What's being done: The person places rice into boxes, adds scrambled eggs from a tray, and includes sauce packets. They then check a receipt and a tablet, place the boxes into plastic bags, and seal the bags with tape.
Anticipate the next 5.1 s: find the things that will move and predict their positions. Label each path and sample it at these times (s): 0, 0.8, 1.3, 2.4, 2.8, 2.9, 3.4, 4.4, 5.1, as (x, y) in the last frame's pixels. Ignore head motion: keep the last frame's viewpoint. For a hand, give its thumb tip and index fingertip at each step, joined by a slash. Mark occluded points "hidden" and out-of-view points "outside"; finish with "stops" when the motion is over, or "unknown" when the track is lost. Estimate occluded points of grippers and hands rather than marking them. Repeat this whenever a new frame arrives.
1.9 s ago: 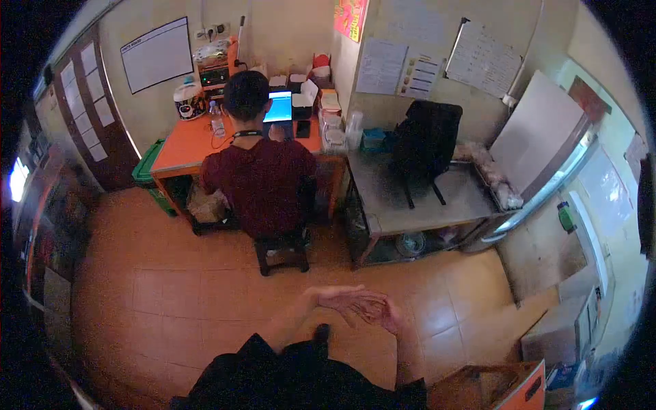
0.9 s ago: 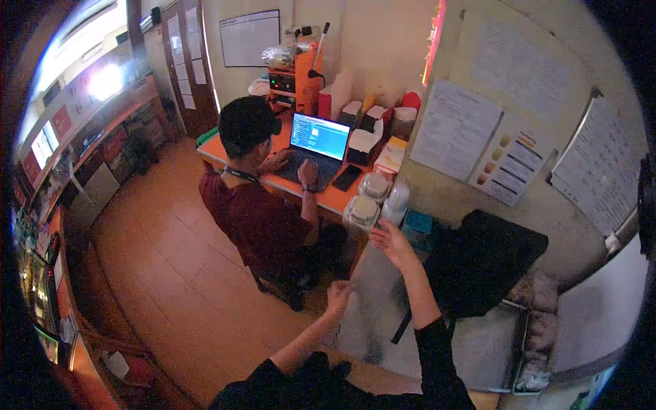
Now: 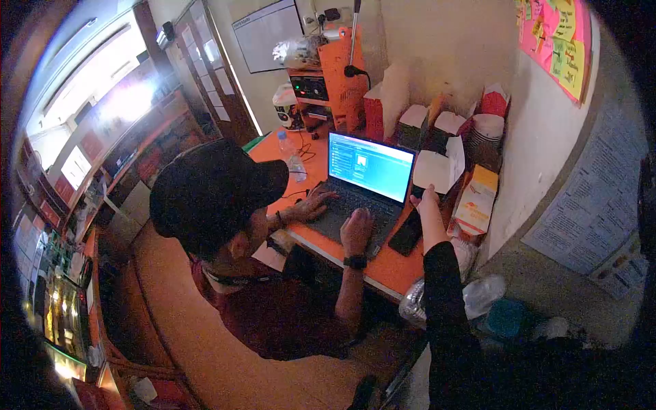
dark blue paper takeaway box: (436, 174) (447, 146) (530, 322) hidden hidden hidden (99, 387) stops
dark blue paper takeaway box: (436, 174) (447, 146) (531, 334) hidden outside (115, 394) (85, 361) hidden hidden
dark blue paper takeaway box: (436, 172) (447, 146) (529, 316) hidden outside (117, 390) (86, 360) hidden hidden
left hand: (394, 392)/(378, 377) (391, 393)/(382, 380) outside unknown
right hand: (431, 182)/(424, 190) (444, 166)/(447, 166) (498, 393)/(495, 360) unknown

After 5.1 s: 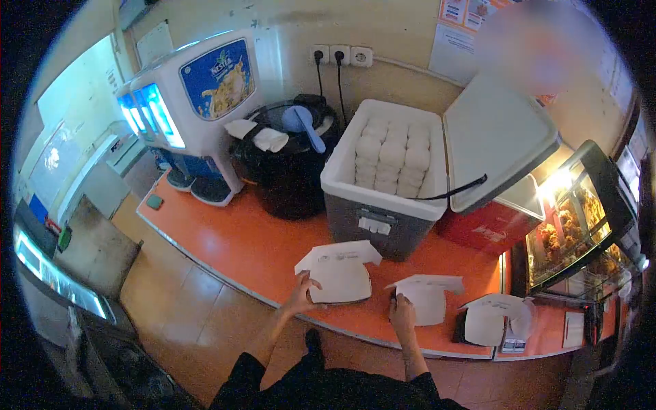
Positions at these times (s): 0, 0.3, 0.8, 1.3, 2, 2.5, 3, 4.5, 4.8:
dark blue paper takeaway box: (338, 277) (341, 273) (341, 273) (341, 273) (341, 273) (341, 273) (341, 273) (505, 353) (556, 351)
dark blue paper takeaway box: (422, 300) (419, 298) (419, 298) (419, 298) (419, 298) (419, 298) (419, 298) (518, 403) (550, 403)
paper-wrapped rice ball: (368, 148) (368, 148) (368, 148) (370, 146) (319, 130) (329, 273) (331, 275) (491, 348) (546, 351)
paper-wrapped rice ball: (392, 153) (392, 153) (392, 153) (390, 149) (388, 145) (414, 152) (424, 309) (502, 404) (536, 408)
left hand: (325, 308)/(319, 290) (306, 302)/(313, 289) (341, 135)/(352, 145) (335, 138)/(345, 146) (315, 111)/(317, 111) (340, 267)/(339, 258) (341, 281)/(344, 270) (518, 325)/(502, 319) (565, 330)/(555, 325)
right hand: (392, 301)/(397, 302) (391, 304)/(398, 303) (384, 207)/(377, 208) (369, 155)/(367, 138) (381, 150)/(375, 126) (394, 144)/(406, 127) (405, 305)/(428, 301) outside outside

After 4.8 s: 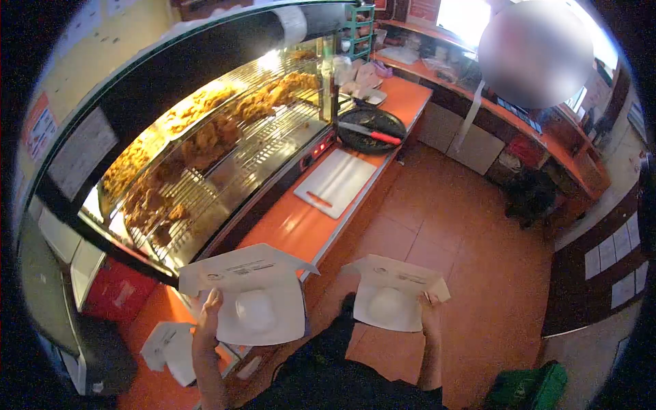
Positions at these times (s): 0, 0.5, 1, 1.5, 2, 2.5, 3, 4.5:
dark blue paper takeaway box: (258, 302) (400, 116) (400, 101) (383, 112) (384, 102) stops
dark blue paper takeaway box: (393, 297) (480, 203) (456, 124) (417, 110) (403, 114) (404, 115) (404, 115) (400, 121)
paper-wrapped rice ball: (255, 309) (405, 116) (405, 99) (387, 108) (390, 99) (389, 101) (387, 103) (383, 107)
paper-wrapped rice ball: (390, 306) (477, 210) (456, 128) (417, 112) (404, 116) stops
left hand: (216, 291)/(219, 287) (381, 115)/(380, 119) (388, 104)/(386, 108) (374, 115)/(369, 119) (385, 114)/(380, 116) (387, 109)/(378, 113) (388, 110)/(374, 113) (460, 65)/(454, 70)
right hand: (421, 296)/(419, 294) (496, 205)/(495, 211) (469, 121)/(470, 124) (418, 100)/(417, 102) (404, 103)/(401, 105) (404, 105)/(399, 104) (403, 103)/(397, 102) (412, 105)/(410, 109)

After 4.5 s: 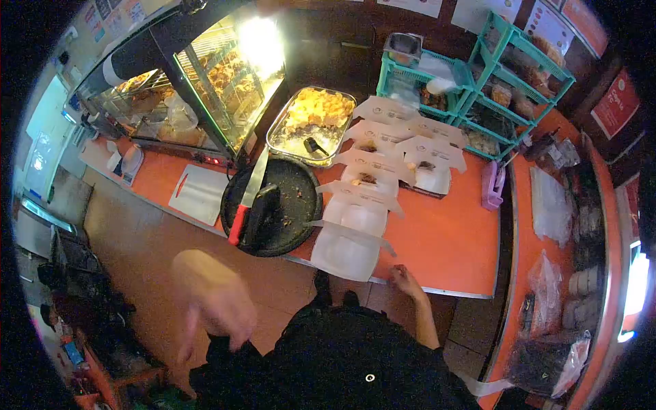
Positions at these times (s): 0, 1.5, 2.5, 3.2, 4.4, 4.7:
black serving spoon: (315, 148) (313, 135) (270, 138) (289, 114) (337, 207) (337, 205)
right hand: (389, 268)/(392, 268) (321, 144)/(324, 125) (273, 144)/(276, 137) (297, 114)/(297, 120) (343, 218)/(343, 204) (345, 212)/(343, 199)

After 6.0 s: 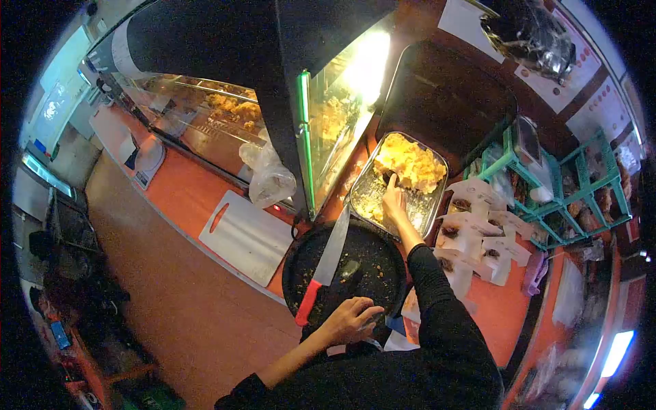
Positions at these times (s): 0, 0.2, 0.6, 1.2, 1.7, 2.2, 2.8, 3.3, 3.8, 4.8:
dark blue paper takeaway box: (402, 338) (402, 338) (397, 335) (404, 341) (404, 342) (416, 348) (420, 348) (428, 353) (424, 351) (420, 348)
black serving spoon: (388, 178) (381, 183) (383, 178) (365, 208) (368, 204) (400, 199) (439, 332) (402, 336) (412, 335) (416, 209)
left hand: (373, 324)/(382, 309) (370, 323)/(379, 310) (367, 323)/(375, 312) (368, 324)/(375, 314) (372, 323)/(378, 315) (380, 357)/(389, 351) (400, 331)/(419, 324) (392, 333)/(412, 325) (385, 346)/(400, 326) (380, 330)/(386, 325)
right hand: (391, 192)/(400, 171) (383, 191)/(388, 173) (386, 187)/(391, 168) (368, 214)/(368, 207) (374, 204)/(376, 209) (410, 196)/(421, 210) (452, 336)/(446, 342) (398, 350)/(410, 336) (410, 351)/(417, 340) (422, 220)/(426, 211)

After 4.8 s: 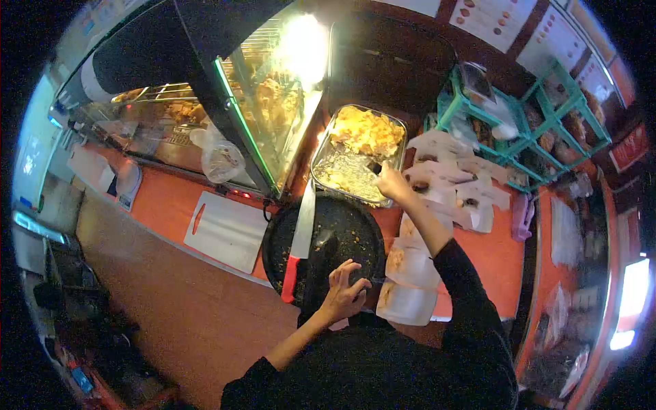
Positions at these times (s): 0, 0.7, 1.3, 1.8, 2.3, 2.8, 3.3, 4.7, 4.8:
dark blue paper takeaway box: (407, 302) (405, 302) (405, 297) (400, 291) (401, 292) (398, 292) (406, 300) stops
black serving spoon: (375, 168) (340, 183) (328, 168) (326, 159) (345, 175) (345, 132) (372, 177) (368, 175) hidden
dark transparent tray lid: (390, 67) (390, 67) (390, 67) (390, 67) (390, 67) (390, 67) (390, 67) (365, 112) (359, 123)
left hand: (363, 292)/(367, 285) (338, 279)/(339, 273) (335, 277)/(337, 270) (334, 278)/(335, 272) (334, 281)/(334, 274) (329, 283)/(330, 275) (321, 280)/(322, 273) (359, 197)/(360, 196) (358, 201)/(360, 197)
right hand: (383, 177)/(386, 168) (349, 188)/(343, 178) (339, 165)/(340, 161) (338, 152)/(337, 148) (352, 160)/(352, 156) (355, 129)/(354, 122) (379, 186)/(382, 167) (380, 142)/(373, 127) (371, 162)/(364, 150)

